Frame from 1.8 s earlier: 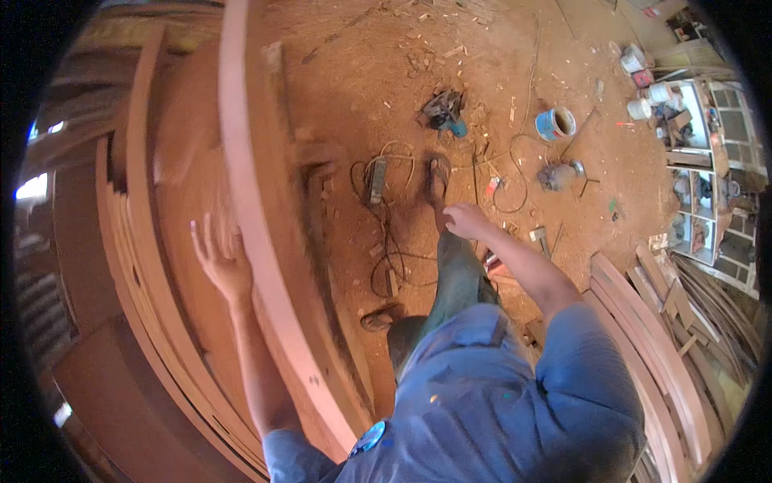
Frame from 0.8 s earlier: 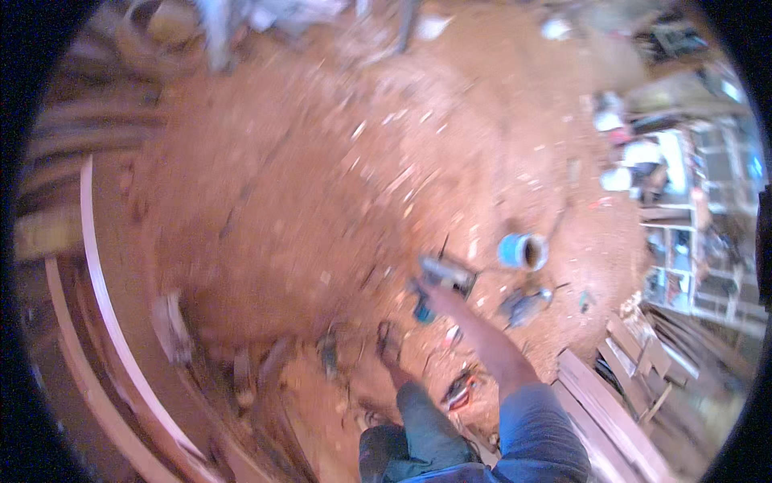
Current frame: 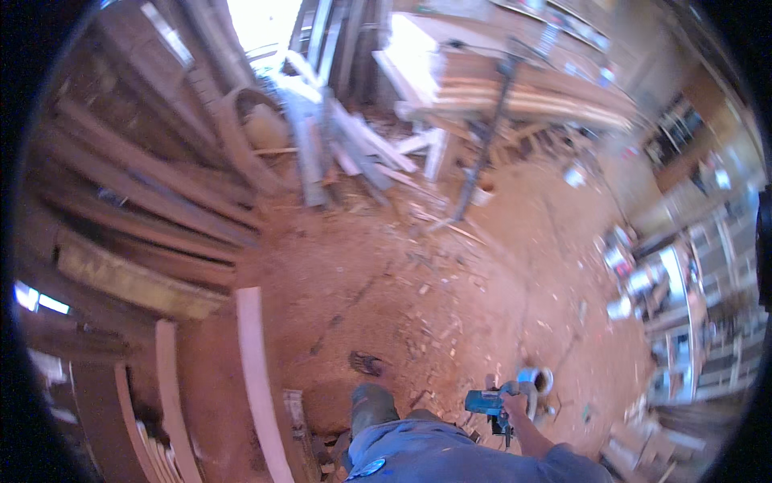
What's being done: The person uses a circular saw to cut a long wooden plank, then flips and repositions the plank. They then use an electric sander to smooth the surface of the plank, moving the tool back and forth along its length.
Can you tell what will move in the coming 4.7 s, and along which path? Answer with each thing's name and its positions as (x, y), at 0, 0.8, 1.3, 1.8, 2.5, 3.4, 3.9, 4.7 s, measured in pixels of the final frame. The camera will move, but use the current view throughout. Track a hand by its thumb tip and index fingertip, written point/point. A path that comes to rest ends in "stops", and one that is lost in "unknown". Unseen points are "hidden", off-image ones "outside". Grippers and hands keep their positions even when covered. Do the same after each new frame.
teal and silver circular saw: (501, 403) (238, 204) (207, 221) (226, 235) (220, 236) (209, 233) (198, 224) (175, 198)
left hand: (289, 464)/(275, 459) (292, 406)/(278, 422) (281, 226)/(266, 264) (283, 230)/(267, 267) (286, 232)/(267, 270) (286, 237)/(265, 273) (284, 239)/(266, 276) (284, 248)/(264, 281)
right hand: (501, 394)/(504, 399) (259, 195)/(252, 191) (259, 222)/(251, 237) (263, 230)/(255, 243) (265, 231)/(258, 243) (265, 234)/(258, 246) (265, 235)/(257, 248) (261, 239)/(254, 250)

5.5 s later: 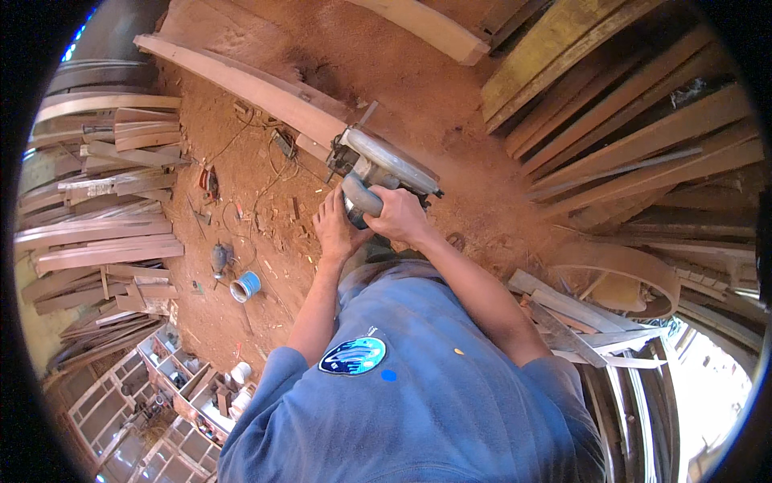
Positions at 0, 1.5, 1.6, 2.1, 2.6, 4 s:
teal and silver circular saw: (378, 170) (373, 161) (372, 161) (370, 160) (366, 157) (354, 152)
left hand: (370, 227)/(339, 185) (359, 217)/(332, 180) (358, 217)/(331, 180) (357, 215)/(330, 179) (355, 211)/(328, 175) (338, 198)/(316, 172)
right hand: (365, 217)/(369, 197) (356, 208)/(359, 188) (355, 208)/(359, 189) (354, 206)/(359, 186) (352, 202)/(357, 186) (340, 195)/(342, 180)

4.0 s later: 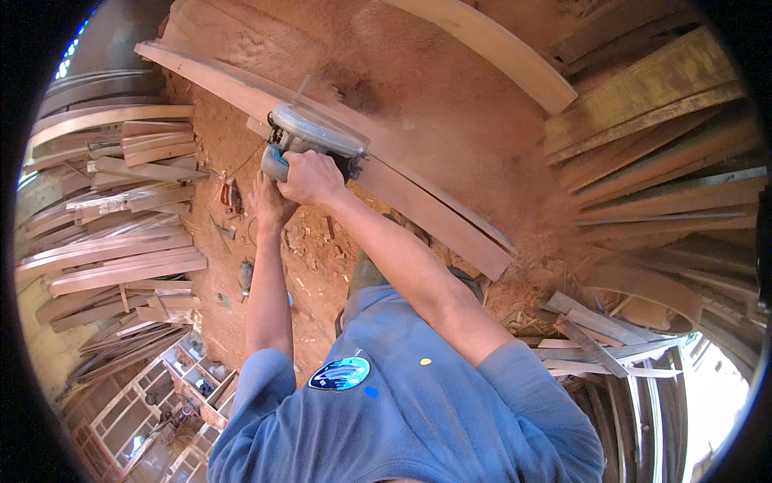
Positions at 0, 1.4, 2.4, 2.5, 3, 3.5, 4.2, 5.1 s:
left hand: (300, 190)/(276, 164) (304, 181)/(282, 152) (307, 183)/(283, 151) (308, 183)/(283, 150) (309, 180)/(282, 148) (306, 178)/(279, 145) (303, 173)/(277, 142) (304, 169)/(279, 138)
right hand: (285, 182)/(291, 168) (294, 172)/(300, 164) (296, 172)/(301, 164) (296, 172)/(300, 164) (295, 169)/(300, 161) (292, 165)/(296, 157) (288, 160)/(293, 151) (290, 160)/(294, 151)

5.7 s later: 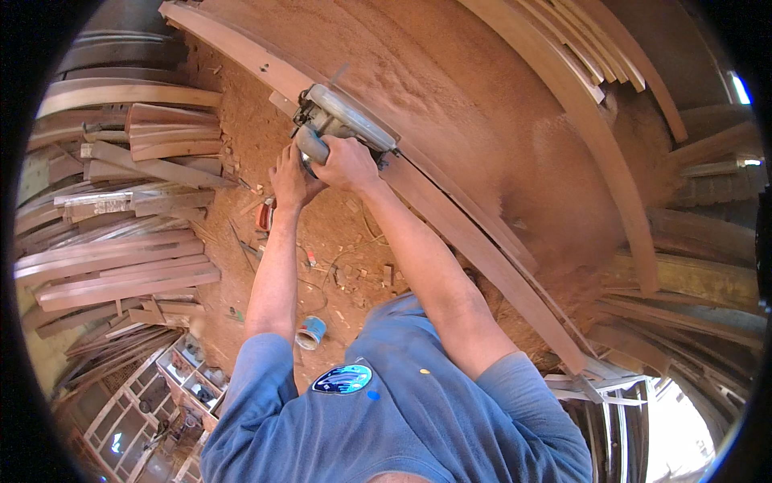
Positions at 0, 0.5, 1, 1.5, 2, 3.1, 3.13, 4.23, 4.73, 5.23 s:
teal and silver circular saw: (338, 126) (333, 121) (330, 117) (323, 112) (316, 107) (304, 93) (304, 92) (276, 69) (265, 75) (256, 67)
left hand: (328, 178)/(298, 135) (324, 173)/(295, 132) (321, 169)/(292, 129) (311, 160)/(286, 126) (307, 152)/(282, 120) (290, 130)/(273, 106) (290, 130)/(273, 106) (261, 104)/(244, 83) (340, 141)/(337, 138) (329, 194)/(320, 188)
right hand: (315, 164)/(323, 153) (311, 158)/(318, 148) (307, 153)/(314, 143) (302, 147)/(308, 138) (295, 139)/(301, 130) (283, 122)/(289, 110) (282, 121)/(288, 110) (253, 92)/(260, 85) (248, 88)/(258, 79) (241, 81)/(251, 73)

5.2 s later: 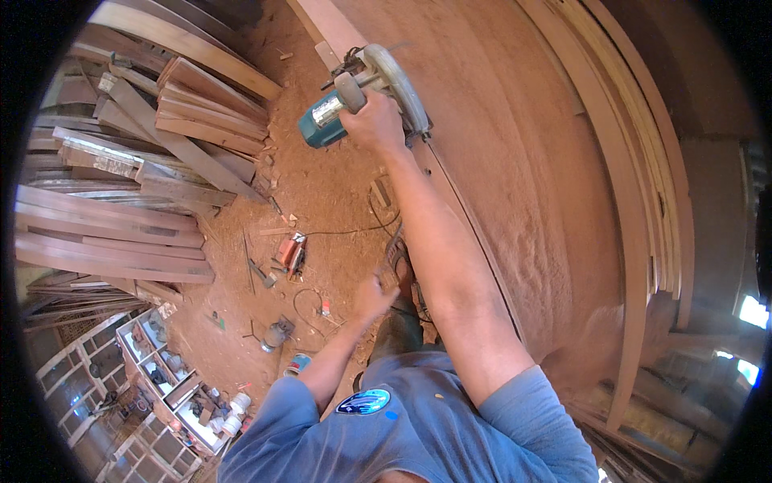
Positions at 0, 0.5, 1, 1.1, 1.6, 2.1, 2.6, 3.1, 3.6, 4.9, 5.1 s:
teal and silver circular saw: (368, 99) (356, 87) (349, 70) (345, 68) (339, 62) (335, 51) (331, 48) (330, 45) (327, 41) (309, 13) (306, 15)
left hand: (393, 290)/(381, 275) (365, 240)/(351, 220) (322, 119)/(301, 80) (322, 112)/(304, 70) (320, 103)/(302, 63) (313, 93)/(298, 55) (308, 84)/(296, 52) (306, 82)/(295, 50) (304, 79)/(292, 46) unknown
right hand: (341, 111)/(356, 102) (327, 100)/(343, 94) (321, 86)/(335, 79) (316, 84)/(330, 77) (305, 75)/(321, 71) (300, 63)/(315, 63) (298, 58)/(312, 56) (296, 55)/(311, 51) (294, 48)/(307, 47) (279, 24)/(291, 24) (274, 20)/(287, 21)

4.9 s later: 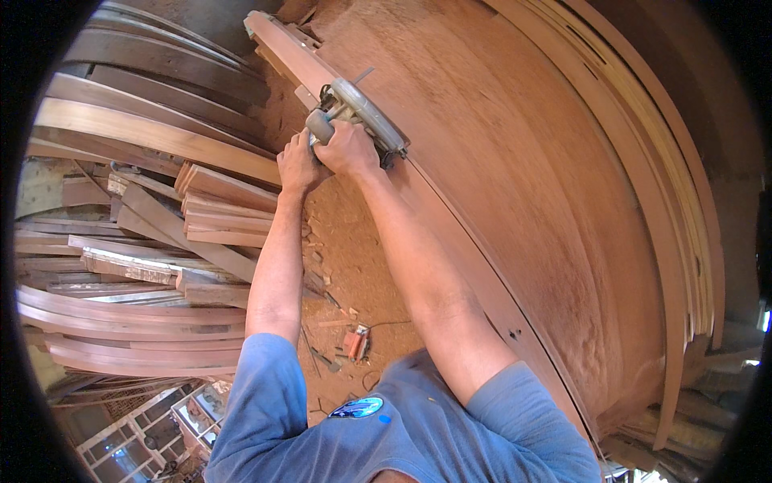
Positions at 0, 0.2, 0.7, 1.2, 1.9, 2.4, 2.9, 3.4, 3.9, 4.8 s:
teal and silver circular saw: (350, 121) (342, 117) (337, 107) (330, 97) (321, 87) (313, 81) (308, 76) (302, 71) (297, 66) (291, 60)
right hand: (317, 140)/(330, 136) (309, 136)/(323, 130) (304, 126)/(317, 121) (296, 115)/(307, 110) (285, 104)/(298, 99) (279, 96)/(292, 93) (274, 90)/(287, 85) (269, 84)/(281, 80) (261, 78)/(276, 75) (256, 70)/(271, 67)

